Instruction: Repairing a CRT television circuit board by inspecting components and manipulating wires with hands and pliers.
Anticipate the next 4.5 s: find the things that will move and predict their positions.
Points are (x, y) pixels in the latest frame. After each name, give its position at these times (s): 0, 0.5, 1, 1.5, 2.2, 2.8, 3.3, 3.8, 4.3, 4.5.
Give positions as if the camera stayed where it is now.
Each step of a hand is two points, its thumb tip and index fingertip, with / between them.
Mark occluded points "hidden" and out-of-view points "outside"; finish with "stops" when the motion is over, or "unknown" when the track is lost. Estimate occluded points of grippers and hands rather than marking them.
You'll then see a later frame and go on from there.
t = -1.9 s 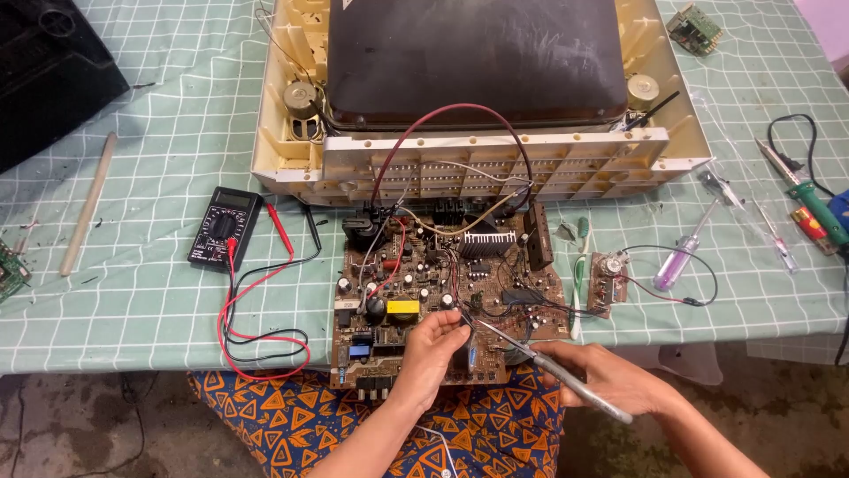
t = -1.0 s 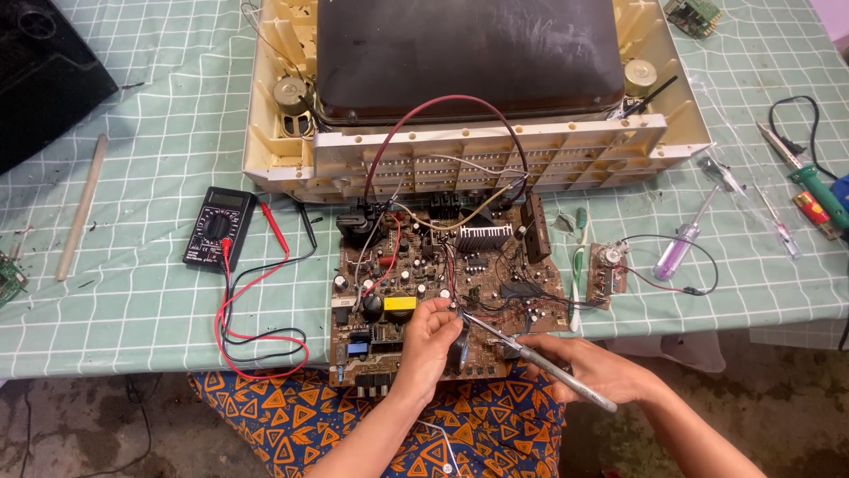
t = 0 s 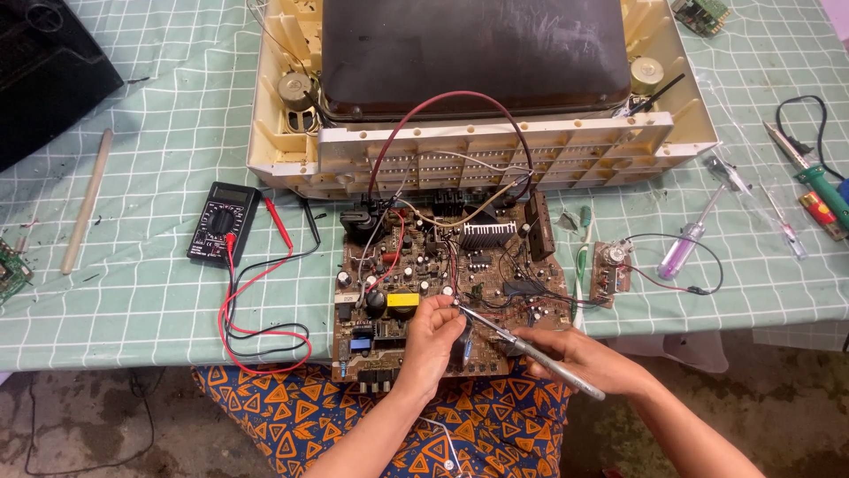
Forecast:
silver metal scissors: (525, 348) (524, 349) (530, 358) (698, 343) (721, 259) stops
roll of black electrical tape: (460, 348) (462, 349) (459, 361) (459, 365) (464, 382) (452, 389) (445, 392) (445, 398) (442, 385) (443, 372)
thin black wires: (552, 295) (552, 295) (552, 295) (552, 295) (552, 295) (514, 281) (483, 269) (481, 260) (552, 283) (552, 283)
left hand: (462, 323)/(456, 301) (463, 323)/(455, 301) (463, 335)/(456, 311) (465, 345)/(461, 325) (467, 362)/(466, 346) (458, 370)/(456, 353) (452, 373)/(451, 357) (452, 375)/(449, 359) (446, 364)/(444, 350) (442, 355)/(438, 339)
right hand: (530, 370)/(508, 333) (530, 372)/(512, 333) (545, 412)/(517, 335) (688, 376)/(684, 303) (708, 278)/(741, 262) (543, 260)/(538, 250) (478, 271)/(482, 270) (482, 269)/(482, 261) (470, 316)/(480, 293) (467, 365)/(469, 332)

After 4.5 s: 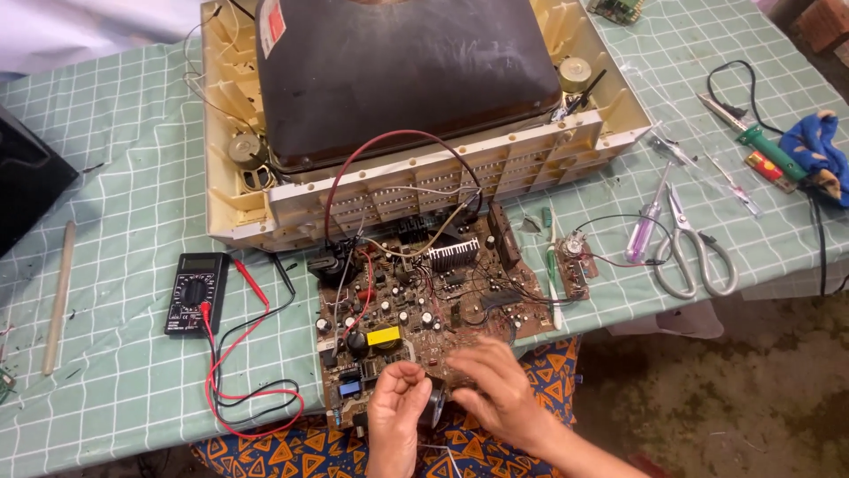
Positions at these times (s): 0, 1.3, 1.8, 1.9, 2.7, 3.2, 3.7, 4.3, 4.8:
roll of black electrical tape: (432, 402) (447, 354) (448, 355) (453, 357) (448, 365) stops
small brown circuit board with round socket: (574, 264) (574, 264) (574, 264) (574, 264) (574, 264) (574, 264) (574, 264) (547, 278) (550, 269)
thin black wires: (520, 295) (472, 264) (477, 272) (478, 272) (494, 279) (505, 291) (504, 268) (491, 276) (525, 284)
left hand: (430, 385)/(423, 369) (456, 367)/(445, 336) (459, 370)/(431, 325) (466, 372)/(448, 333) (468, 321)/(463, 293) (496, 276)/(497, 268) (498, 251)/(490, 261) (491, 223)/(495, 247) (469, 262)/(466, 238)
right hand: (451, 392)/(449, 358) (469, 266)/(482, 262) (475, 274)/(488, 285) (477, 272)/(498, 285) (500, 286)/(495, 281) (510, 306)/(508, 305) (493, 288)/(507, 306) (476, 317)/(490, 333) (540, 292)/(545, 281)

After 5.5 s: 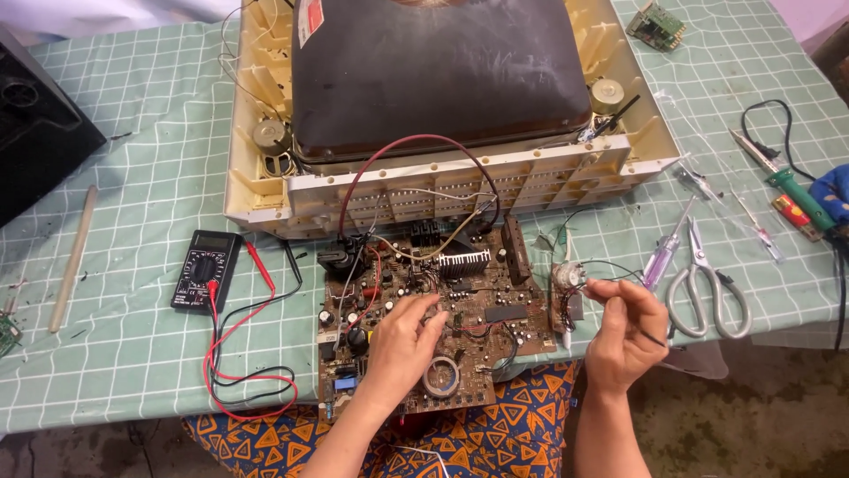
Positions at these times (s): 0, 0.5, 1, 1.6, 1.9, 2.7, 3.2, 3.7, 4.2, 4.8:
thin black wires: (590, 283) (573, 265) (499, 289) (459, 304) (460, 305) (455, 289) stops
left hand: (445, 316)/(438, 297) (432, 324)/(437, 307) (440, 319)/(442, 303) (453, 312)/(458, 296) (454, 308)/(460, 298) (445, 295)/(444, 284) (442, 303)/(444, 279) (446, 294)/(451, 280) (443, 294)/(443, 294) (435, 291)/(444, 292)
right hand: (619, 300)/(624, 285) (593, 286)/(598, 272) (512, 305)/(501, 287) (467, 328)/(455, 313) (455, 328)/(447, 319) (457, 303)/(451, 289) (452, 292)/(450, 287) (454, 287)/(450, 288) (463, 290)/(461, 290) (466, 294)/(456, 276)

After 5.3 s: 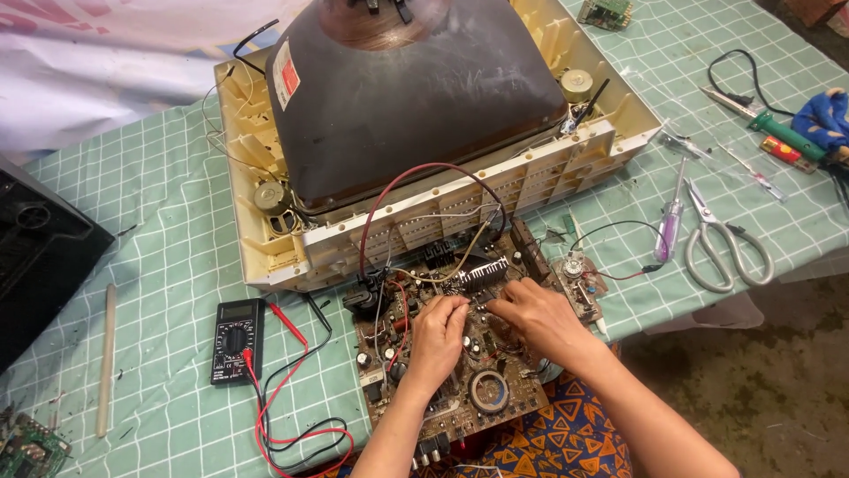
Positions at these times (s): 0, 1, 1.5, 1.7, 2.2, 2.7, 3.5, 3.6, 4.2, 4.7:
roll of black electrical tape: (488, 390) (488, 390) (488, 390) (488, 390) (488, 390) (488, 390) (483, 390) (484, 394) (497, 385) (494, 341)
right hand: (513, 305)/(502, 312) (491, 306)/(482, 304) (488, 304)/(483, 304) (489, 304)/(485, 303) (487, 303)/(481, 303) (510, 312)/(508, 292) (487, 399)/(510, 386) (494, 390)/(512, 391) (514, 378)/(519, 368) (502, 330)/(488, 313)

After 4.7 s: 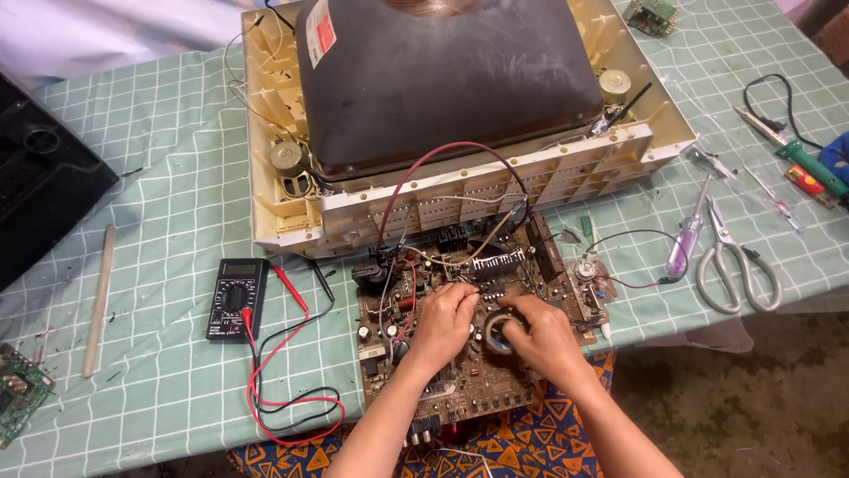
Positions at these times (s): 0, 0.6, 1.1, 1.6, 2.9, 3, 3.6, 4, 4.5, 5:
roll of black electrical tape: (501, 332) (498, 320) (499, 318) (499, 315) (499, 312) (499, 312) (494, 310) (490, 306) stops
right hand: (510, 323)/(498, 304) (492, 321)/(496, 298) (484, 320)/(496, 301) (487, 310)/(496, 296) (489, 298)/(494, 298) (490, 297)/(494, 297) (482, 316)/(491, 298) (488, 315)/(500, 298) (483, 309)/(502, 296) (491, 300)/(489, 293)

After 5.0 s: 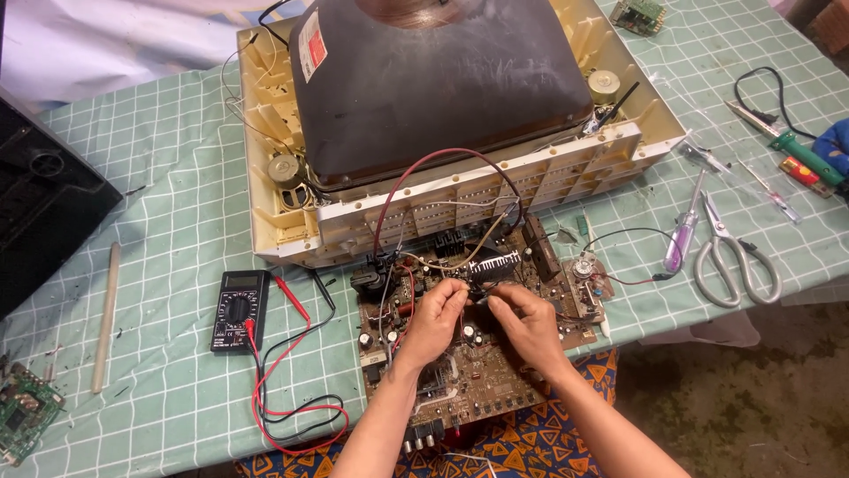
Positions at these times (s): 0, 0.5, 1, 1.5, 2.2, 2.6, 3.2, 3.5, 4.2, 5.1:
left hand: (464, 294)/(473, 296) (467, 296)/(476, 300) (469, 296)/(478, 301) (463, 297)/(473, 301) (470, 299)/(478, 299) (471, 300)/(479, 295) (471, 301)/(480, 297) (471, 301)/(478, 293) (475, 307)/(467, 307) (478, 317)/(470, 317)
right hand: (487, 301)/(485, 294) (485, 298)/(486, 298) (485, 296)/(488, 299) (509, 292)/(516, 299) (490, 305)/(487, 295) (493, 298)/(484, 288) (491, 303)/(485, 294) (488, 302)/(491, 288) (489, 303)/(490, 285) (482, 307)/(482, 303)

